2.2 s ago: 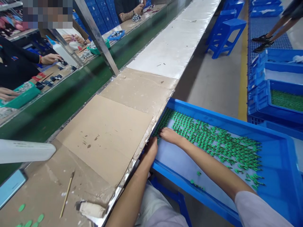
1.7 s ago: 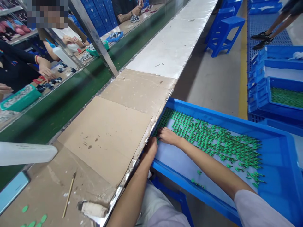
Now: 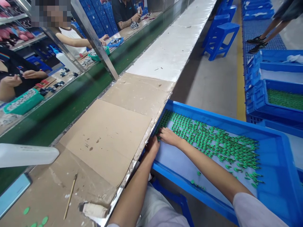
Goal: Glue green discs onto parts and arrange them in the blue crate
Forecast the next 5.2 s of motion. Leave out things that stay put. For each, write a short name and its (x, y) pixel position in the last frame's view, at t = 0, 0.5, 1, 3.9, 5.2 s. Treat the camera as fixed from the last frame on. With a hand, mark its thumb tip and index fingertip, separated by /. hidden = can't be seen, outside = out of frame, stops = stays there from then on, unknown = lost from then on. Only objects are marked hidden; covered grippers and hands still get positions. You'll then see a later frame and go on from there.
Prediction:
left hand: (158, 142)/(156, 140) (168, 134)/(171, 131) (171, 133)/(173, 131) (149, 147)/(153, 147) (149, 151)/(152, 152)
right hand: (160, 139)/(158, 137) (176, 123)/(171, 123) (173, 124)/(173, 127) (153, 156)/(153, 156) (156, 157)/(155, 158)

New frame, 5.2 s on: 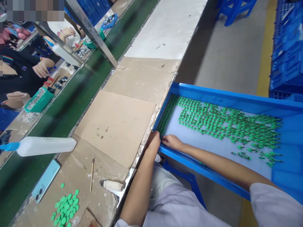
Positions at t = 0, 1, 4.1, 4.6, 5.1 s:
right hand: (163, 142)/(162, 142) (162, 141)/(162, 141) (109, 199)/(101, 202) outside outside

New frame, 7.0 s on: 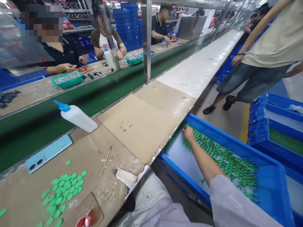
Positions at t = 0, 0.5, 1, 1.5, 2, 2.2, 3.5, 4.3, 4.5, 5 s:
small bunch of green disc parts: hidden hidden hidden hidden outside outside (154, 171) (180, 131) stops
small bunch of green disc parts: hidden hidden hidden hidden outside outside outside (177, 148) (177, 146) (177, 140)

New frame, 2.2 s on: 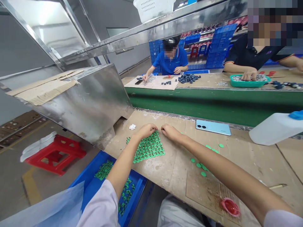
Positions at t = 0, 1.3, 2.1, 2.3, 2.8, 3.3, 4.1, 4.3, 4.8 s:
small bunch of green disc parts: (161, 129) outside outside outside outside hidden hidden hidden hidden
small bunch of green disc parts: (155, 131) (169, 127) outside outside outside outside outside outside hidden
left hand: (154, 131)/(158, 131) (171, 126)/(168, 128) outside outside outside outside outside outside outside
right hand: (163, 131)/(161, 132) outside outside outside outside outside outside outside outside

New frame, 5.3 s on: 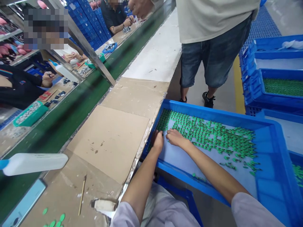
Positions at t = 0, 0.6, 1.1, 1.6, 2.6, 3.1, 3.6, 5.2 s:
small bunch of green disc parts: hidden hidden hidden hidden outside outside (181, 163) (164, 136)
right hand: (169, 139)/(168, 140) (166, 132)/(164, 132) (167, 132)/(165, 131) unknown

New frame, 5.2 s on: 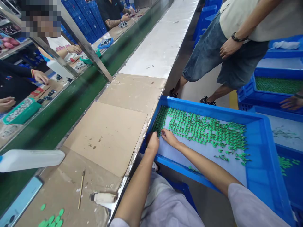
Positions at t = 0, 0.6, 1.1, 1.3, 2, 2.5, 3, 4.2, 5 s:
left hand: (158, 139)/(159, 136) (157, 141)/(156, 141) (158, 141)/(157, 140) (154, 134)/(155, 135) (149, 138)/(152, 136) (159, 176)/(166, 172) (154, 207)/(164, 201) outside outside
right hand: (163, 135)/(160, 133) (161, 141)/(158, 140) (161, 148)/(159, 147) (158, 150)/(157, 148) (155, 148)/(153, 148) (155, 151)/(155, 152) (151, 150)/(150, 151) outside outside

